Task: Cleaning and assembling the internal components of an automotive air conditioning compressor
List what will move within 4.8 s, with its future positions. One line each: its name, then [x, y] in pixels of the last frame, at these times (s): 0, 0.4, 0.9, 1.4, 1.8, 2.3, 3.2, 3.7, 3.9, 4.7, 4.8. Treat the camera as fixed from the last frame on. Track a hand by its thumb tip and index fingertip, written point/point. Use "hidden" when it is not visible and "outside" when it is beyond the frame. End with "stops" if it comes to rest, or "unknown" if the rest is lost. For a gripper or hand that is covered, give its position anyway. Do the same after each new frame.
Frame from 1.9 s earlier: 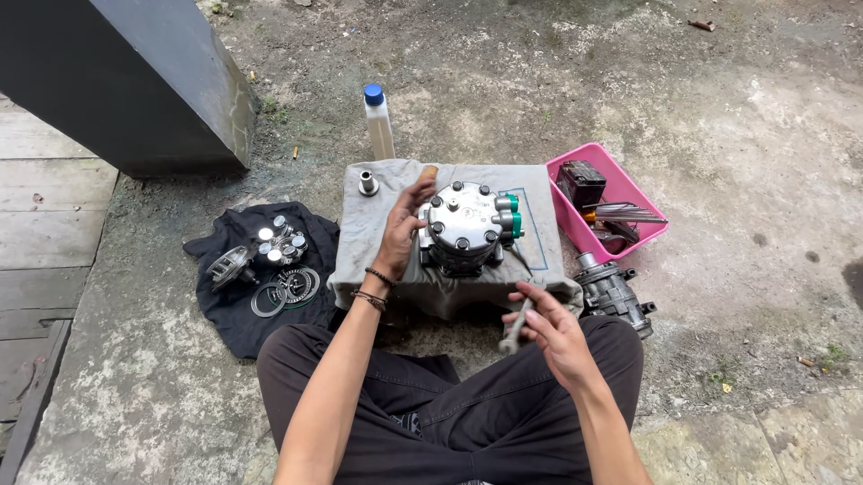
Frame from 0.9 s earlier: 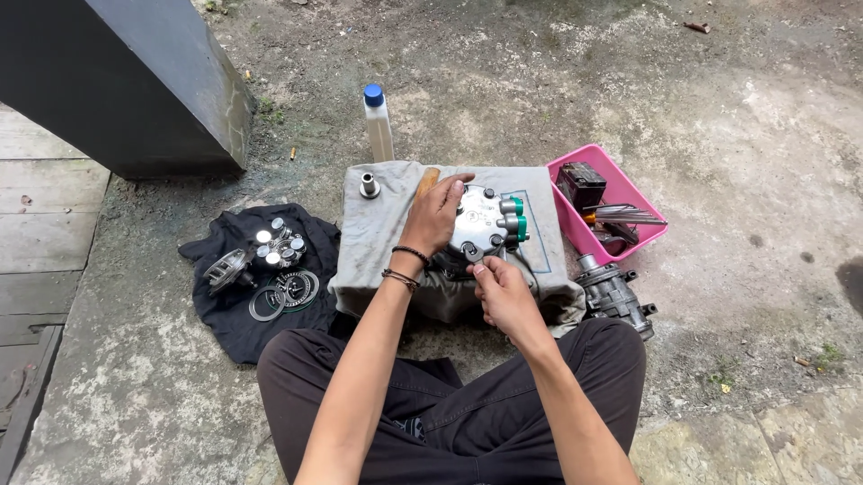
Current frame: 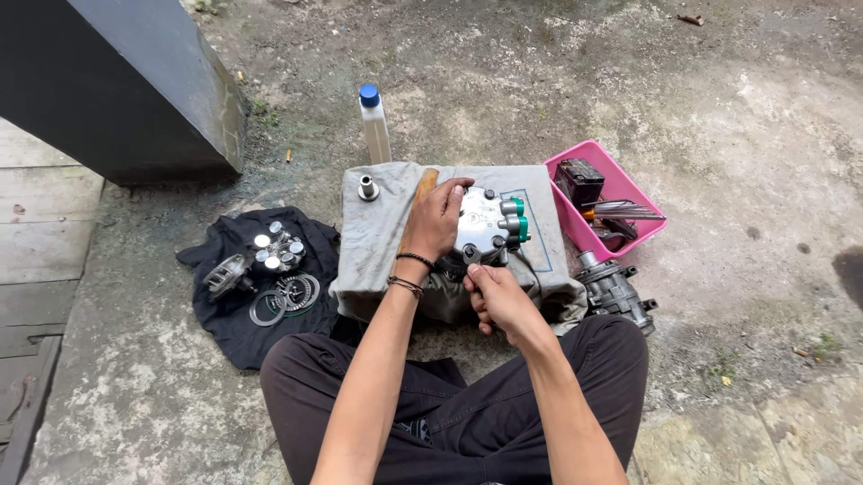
steel open-end wrench: [476, 279] [505, 282] [527, 238] [508, 247] [505, 241] [505, 240] [509, 239] stops
compressor housing with green port caps: [476, 230] [478, 228] [467, 232] [460, 232] stops
left hand: [457, 189]/[475, 183] [469, 194]/[474, 183] [471, 212]/[464, 187] [466, 208]/[460, 184] [463, 208]/[457, 185] [461, 205]/[452, 185] [459, 204]/[450, 187] [456, 209]/[448, 207] stops
right hand: [475, 266]/[468, 288] [508, 268]/[495, 286] [520, 251]/[522, 232] [502, 245]/[502, 226] [502, 245]/[503, 227] [499, 245]/[502, 227] [503, 244]/[506, 227] stops

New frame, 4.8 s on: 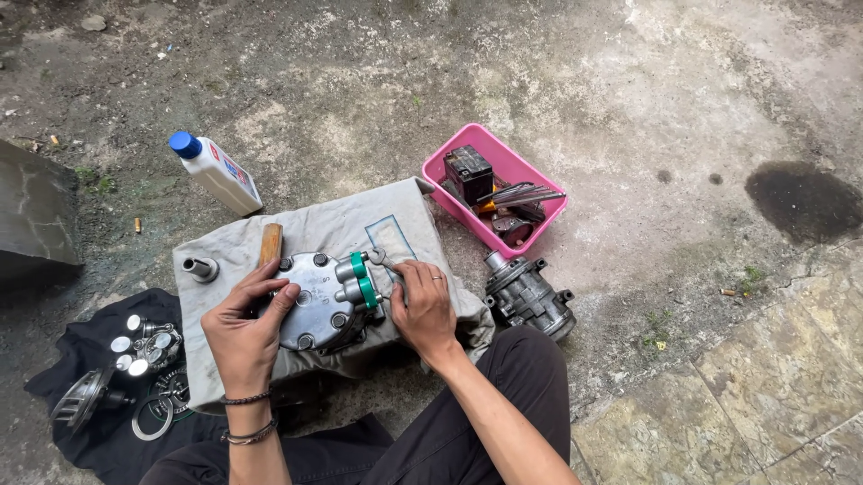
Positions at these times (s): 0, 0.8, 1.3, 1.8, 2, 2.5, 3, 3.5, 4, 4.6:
compressor housing with green port caps: [317, 300] [313, 305] [302, 310] [319, 307] [324, 303] [316, 303] [302, 312] [306, 301] [322, 297] [273, 330]
left hand: [301, 286]/[287, 285] [285, 296]/[285, 284] [306, 322]/[266, 274] [356, 345]/[301, 268] [359, 333]/[306, 285] [352, 338]/[289, 279] [344, 347]/[270, 289] [321, 353]/[245, 276] [326, 349]/[256, 278] [239, 352]/[222, 301]
right hand: [398, 283]/[393, 268] [397, 282]/[392, 267] [402, 283]/[395, 270] [412, 284]/[403, 271] [412, 285]/[405, 269] [409, 288]/[406, 273] [406, 285]/[404, 273] [383, 298]/[378, 244] [347, 278]/[362, 245] [267, 352]/[279, 274]

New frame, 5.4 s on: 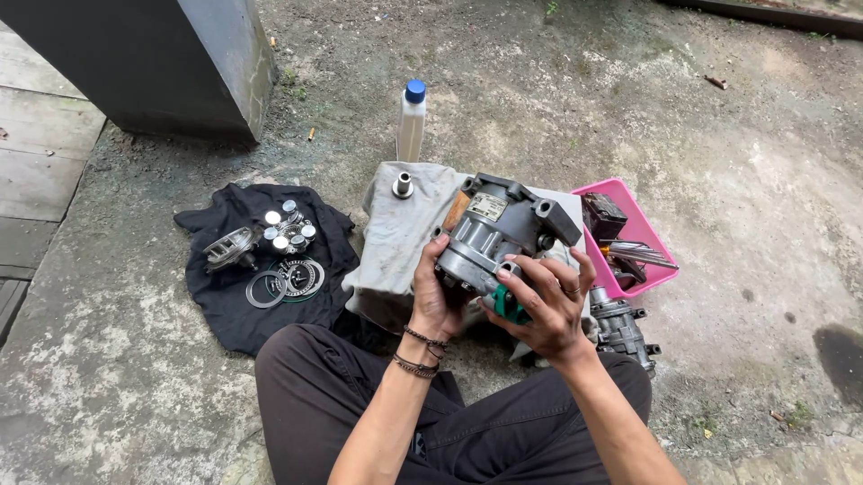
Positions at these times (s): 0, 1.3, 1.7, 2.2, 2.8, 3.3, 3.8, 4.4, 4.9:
compressor housing with green port caps: [496, 240] [422, 267] [375, 249] [255, 240] [282, 266] [286, 279] [284, 292] [271, 295] [271, 294]
left hand: [442, 231]/[456, 226] [340, 261]/[391, 251] [323, 295]/[330, 255] [271, 321]/[264, 306] [267, 335]/[265, 323] [262, 304]/[252, 300] [248, 316]/[249, 308] [230, 315]/[232, 307] [251, 311]/[235, 304]
right hand: [482, 300]/[496, 271] [442, 245]/[455, 253] [398, 220]/[411, 233] [261, 228]/[288, 220] [279, 265]/[298, 260] [264, 298]/[284, 291] [252, 328]/[268, 310] [303, 318]/[299, 304] [296, 322]/[282, 318]

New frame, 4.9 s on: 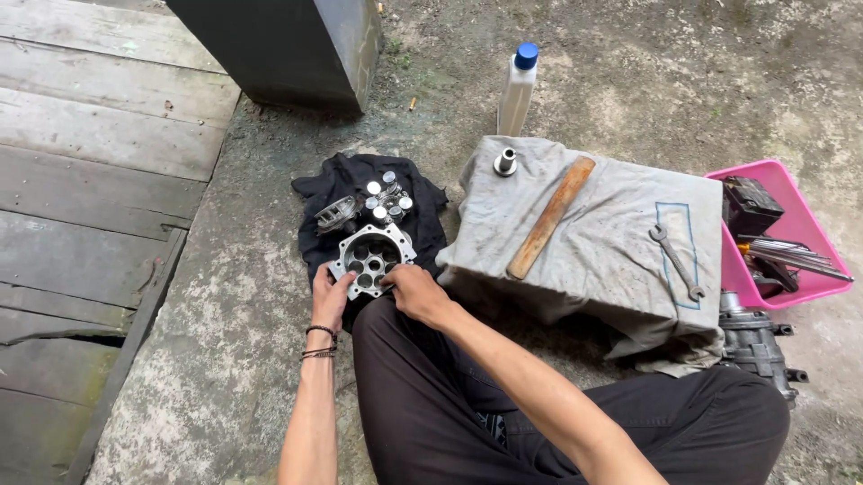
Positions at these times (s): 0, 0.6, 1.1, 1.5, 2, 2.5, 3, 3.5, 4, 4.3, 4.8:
short steel shaft with gear: [506, 163] [506, 163] [496, 156] [420, 195] [436, 210] [406, 197] hidden hidden hidden hidden hidden
left hand: [354, 275]/[341, 267] [345, 271]/[311, 251] [356, 220]/[361, 228] [415, 207]/[406, 185] [454, 225]/[441, 195] [413, 206]/[410, 185] [406, 224]/[409, 215] [407, 222]/[409, 220] [410, 227]/[409, 220] [411, 229]/[409, 223] [419, 229]/[413, 229]
right hand: [395, 290]/[382, 285] [443, 210]/[441, 190] [487, 165]/[499, 155] [426, 200]/[427, 190] [441, 188]/[434, 202] [494, 188]/[497, 214] [484, 196]/[488, 214] stops

